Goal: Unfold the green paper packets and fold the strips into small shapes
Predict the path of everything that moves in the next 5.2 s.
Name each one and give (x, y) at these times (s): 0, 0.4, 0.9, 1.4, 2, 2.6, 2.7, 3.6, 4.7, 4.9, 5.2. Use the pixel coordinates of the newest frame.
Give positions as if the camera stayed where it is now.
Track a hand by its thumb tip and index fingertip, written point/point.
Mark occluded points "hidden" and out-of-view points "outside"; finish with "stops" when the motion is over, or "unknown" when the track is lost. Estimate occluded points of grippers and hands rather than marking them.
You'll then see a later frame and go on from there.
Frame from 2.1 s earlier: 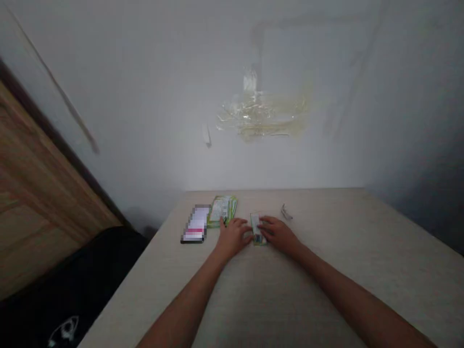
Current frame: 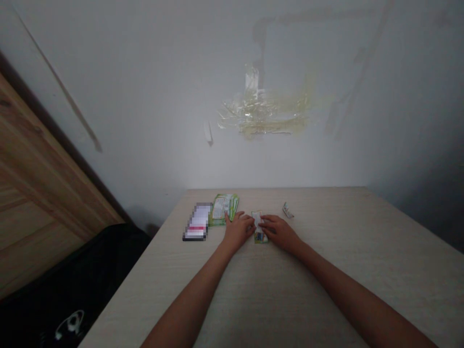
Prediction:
right hand: (263, 230)/(258, 225) (264, 229)/(258, 224) (267, 227)/(260, 223) (269, 224)/(265, 223) (268, 227)/(265, 226) (270, 226)/(266, 226) (270, 226)/(266, 226) (268, 219)/(266, 218) (267, 212)/(264, 212) (266, 215)/(264, 214) (267, 220)/(262, 216)

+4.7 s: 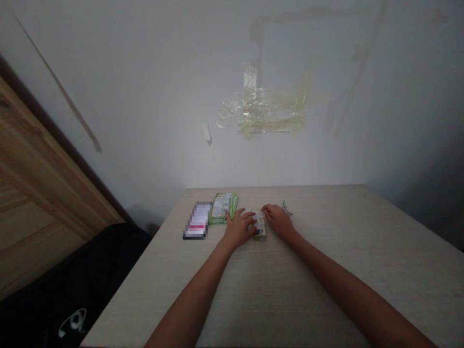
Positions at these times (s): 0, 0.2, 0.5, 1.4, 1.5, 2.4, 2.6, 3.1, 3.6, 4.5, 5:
right hand: (266, 211)/(263, 210) (265, 213)/(263, 212) (266, 218)/(262, 215) (270, 233)/(268, 232) (270, 235)/(268, 234) (270, 235)/(269, 235) (269, 234)/(268, 233) (268, 230)/(268, 230) (267, 221)/(267, 221) (263, 209)/(264, 208) (264, 213)/(264, 213)

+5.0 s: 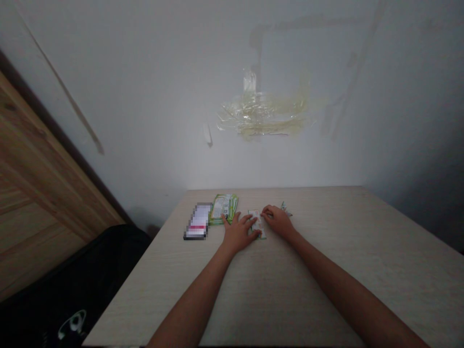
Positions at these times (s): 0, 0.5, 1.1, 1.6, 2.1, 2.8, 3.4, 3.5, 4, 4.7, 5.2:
right hand: (264, 214)/(263, 214) (264, 218)/(262, 219) (267, 224)/(264, 225) (268, 228)/(265, 229) (270, 233)/(267, 234) (271, 239)/(269, 241) (269, 234)/(266, 234) (269, 234)/(266, 233) (266, 225)/(264, 224) (262, 212)/(261, 211) (261, 210)/(260, 209)

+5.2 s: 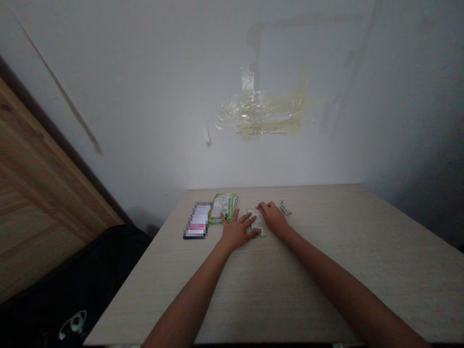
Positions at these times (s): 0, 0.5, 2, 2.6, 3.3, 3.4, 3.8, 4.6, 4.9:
left hand: (259, 231)/(257, 217) (259, 230)/(257, 217) (259, 230)/(257, 216) (255, 226)/(256, 216) (261, 230)/(258, 223) (262, 231)/(259, 224) (260, 227)/(259, 226) (257, 227)/(255, 218) (254, 226)/(244, 204)
right hand: (260, 209)/(259, 208) (263, 214)/(260, 212) (271, 237)/(268, 237) (263, 235)/(260, 228) (266, 229)/(262, 229) (267, 228)/(263, 228) (264, 231)/(261, 230) (268, 225)/(269, 226) (274, 224)/(272, 214)

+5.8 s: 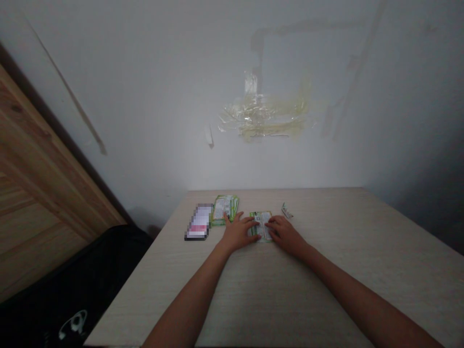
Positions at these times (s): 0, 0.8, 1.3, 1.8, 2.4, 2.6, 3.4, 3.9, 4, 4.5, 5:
left hand: (261, 238)/(260, 224) (263, 240)/(261, 226) (262, 231)/(260, 225) (257, 224)/(255, 214) (256, 228)/(260, 223) (258, 229)/(261, 222) (260, 231)/(261, 224) stops
right hand: (271, 231)/(263, 226) (270, 231)/(265, 226) (277, 219)/(271, 223) (272, 225)/(271, 219) (269, 232)/(265, 229) (270, 231)/(266, 228) (269, 232)/(267, 232) (269, 228)/(266, 224) (268, 227)/(267, 225) (265, 224)/(267, 224) (265, 225)/(266, 223)

